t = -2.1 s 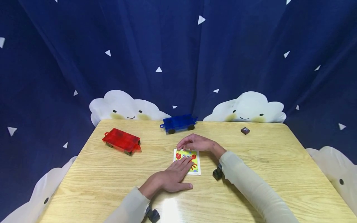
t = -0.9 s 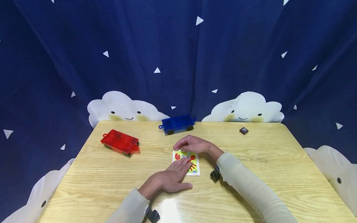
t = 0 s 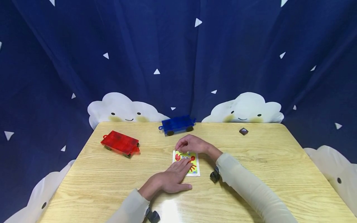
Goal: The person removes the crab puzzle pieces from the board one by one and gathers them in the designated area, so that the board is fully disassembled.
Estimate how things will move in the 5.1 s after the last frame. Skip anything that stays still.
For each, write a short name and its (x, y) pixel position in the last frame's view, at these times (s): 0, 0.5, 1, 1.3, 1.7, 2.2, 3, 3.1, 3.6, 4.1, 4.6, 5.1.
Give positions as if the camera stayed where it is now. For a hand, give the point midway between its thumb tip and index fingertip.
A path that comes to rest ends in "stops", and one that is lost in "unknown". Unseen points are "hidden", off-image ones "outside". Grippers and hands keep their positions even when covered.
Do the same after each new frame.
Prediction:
yellow puzzle piece with red crab claw: (178, 156) (181, 153) (198, 148) (208, 150) (211, 151) stops
right hand: (179, 150) (181, 147) (198, 142) (207, 145) (210, 146) (210, 146) (199, 146) (196, 147) (188, 152) stops

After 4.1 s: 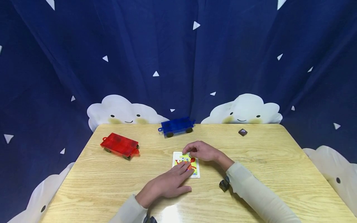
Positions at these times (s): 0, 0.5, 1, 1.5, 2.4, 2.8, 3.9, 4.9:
yellow puzzle piece with crab eyes: (185, 157) (185, 157) (185, 157) (185, 156) (185, 157) (185, 157) (209, 150) (224, 152)
right hand: (188, 154) (188, 154) (187, 152) (188, 152) (186, 153) (186, 152) (211, 146) (225, 148)

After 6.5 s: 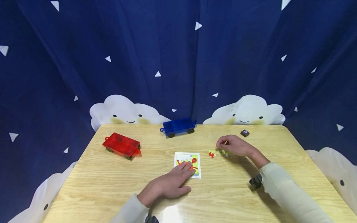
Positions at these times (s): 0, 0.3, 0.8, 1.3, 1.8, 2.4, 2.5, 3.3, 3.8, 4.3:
yellow puzzle piece with red claw and blue spot: (194, 159) (194, 159) (194, 159) (194, 159) (194, 159) (194, 158) (194, 158) (205, 155) (231, 152) (243, 153)
right hand: (220, 147) (208, 150) (195, 158) (194, 159) (194, 158) (194, 154) (194, 154) (206, 150) (232, 147) (243, 148)

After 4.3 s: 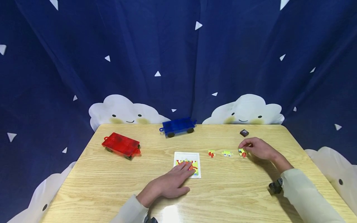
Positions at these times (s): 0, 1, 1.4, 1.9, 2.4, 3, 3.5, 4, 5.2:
right hand: (242, 148) (242, 148) (234, 145) (205, 150) (187, 154) (184, 158) (184, 159) (184, 158) (182, 156)

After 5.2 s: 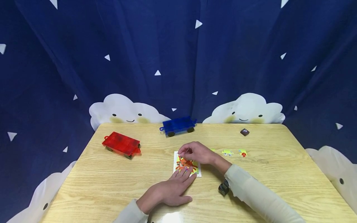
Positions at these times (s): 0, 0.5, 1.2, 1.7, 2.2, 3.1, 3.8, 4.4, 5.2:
puzzle piece with orange crab legs: (181, 161) (194, 157) (214, 164) (216, 164) (215, 164) (215, 164) hidden hidden hidden
right hand: (182, 156) (194, 151) (214, 159) (215, 160) (215, 160) (206, 156) (190, 156) stops

